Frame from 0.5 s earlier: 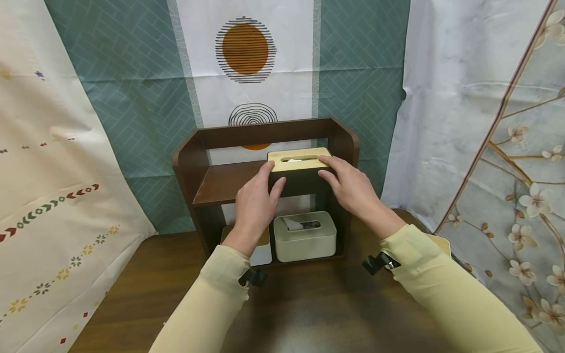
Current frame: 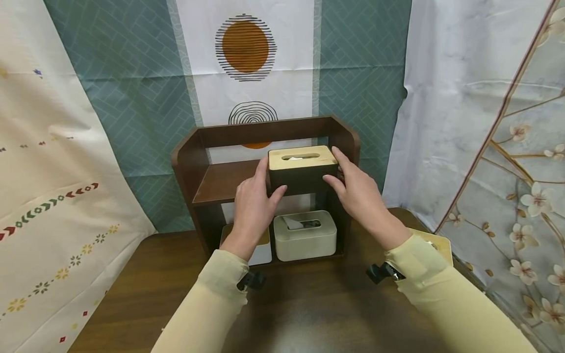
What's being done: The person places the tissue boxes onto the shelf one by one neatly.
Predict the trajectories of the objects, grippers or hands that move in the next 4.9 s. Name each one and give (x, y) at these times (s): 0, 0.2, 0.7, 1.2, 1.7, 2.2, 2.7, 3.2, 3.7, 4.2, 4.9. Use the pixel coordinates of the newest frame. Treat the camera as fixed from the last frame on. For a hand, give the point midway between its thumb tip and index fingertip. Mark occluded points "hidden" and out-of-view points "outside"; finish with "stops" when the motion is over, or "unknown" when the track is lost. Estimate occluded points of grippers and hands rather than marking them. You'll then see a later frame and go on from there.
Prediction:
right hand: (327, 163) (337, 173) (333, 178) (333, 177) (333, 177) (334, 177) (335, 178) (346, 202) (363, 229) (383, 243) (413, 246)

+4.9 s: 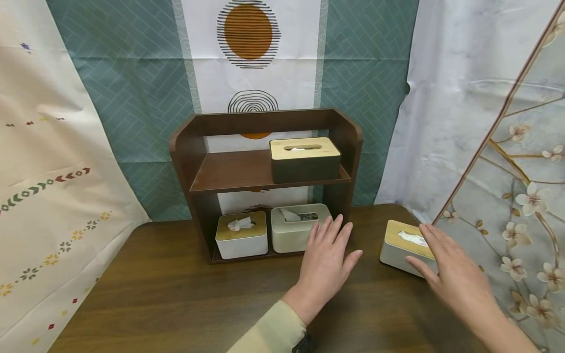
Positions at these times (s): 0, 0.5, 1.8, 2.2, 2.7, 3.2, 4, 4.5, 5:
light grey tissue box with wooden lid: (410, 248) (410, 248) (410, 248) (410, 248) (410, 244) (408, 246) (401, 254) stops
left hand: (354, 238) (368, 241) (385, 238) (389, 241) (391, 244) (389, 247) (383, 253) stops
right hand: (411, 242) (425, 244) (431, 252) (432, 255) (431, 255) (429, 257) (423, 263) stops

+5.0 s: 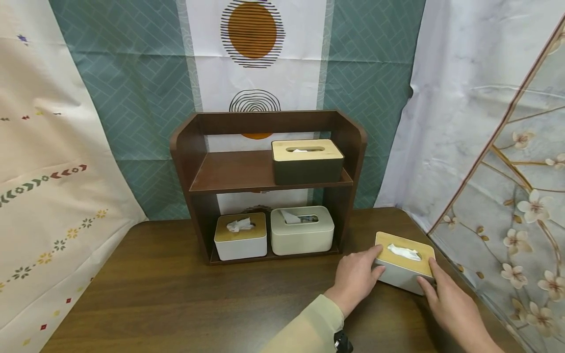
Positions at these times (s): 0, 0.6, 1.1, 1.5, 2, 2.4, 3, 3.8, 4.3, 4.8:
light grey tissue box with wooden lid: (403, 263) (403, 264) (398, 266) (387, 265) (366, 264) (349, 263) (319, 256) (268, 236) (241, 210) (231, 183)
left hand: (382, 258) (383, 259) (378, 259) (365, 260) (344, 262) (326, 262) (295, 257) (240, 241) (207, 216) (194, 184)
right hand: (424, 267) (426, 266) (422, 265) (412, 266) (390, 267) (373, 266) (342, 255) (293, 231) (266, 204) (254, 174)

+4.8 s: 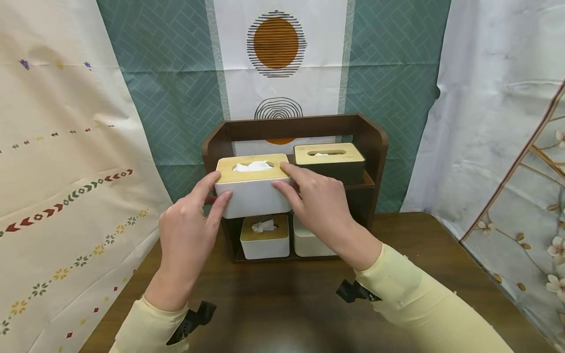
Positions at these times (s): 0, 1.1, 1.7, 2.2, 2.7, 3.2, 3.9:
light grey tissue box with wooden lid: (254, 184) (255, 168) stops
left hand: (222, 184) (227, 165) (231, 165) (231, 167) (224, 187) (230, 189) (231, 190)
right hand: (275, 175) (268, 159) (267, 157) (269, 154) (282, 180) (279, 185) (278, 186)

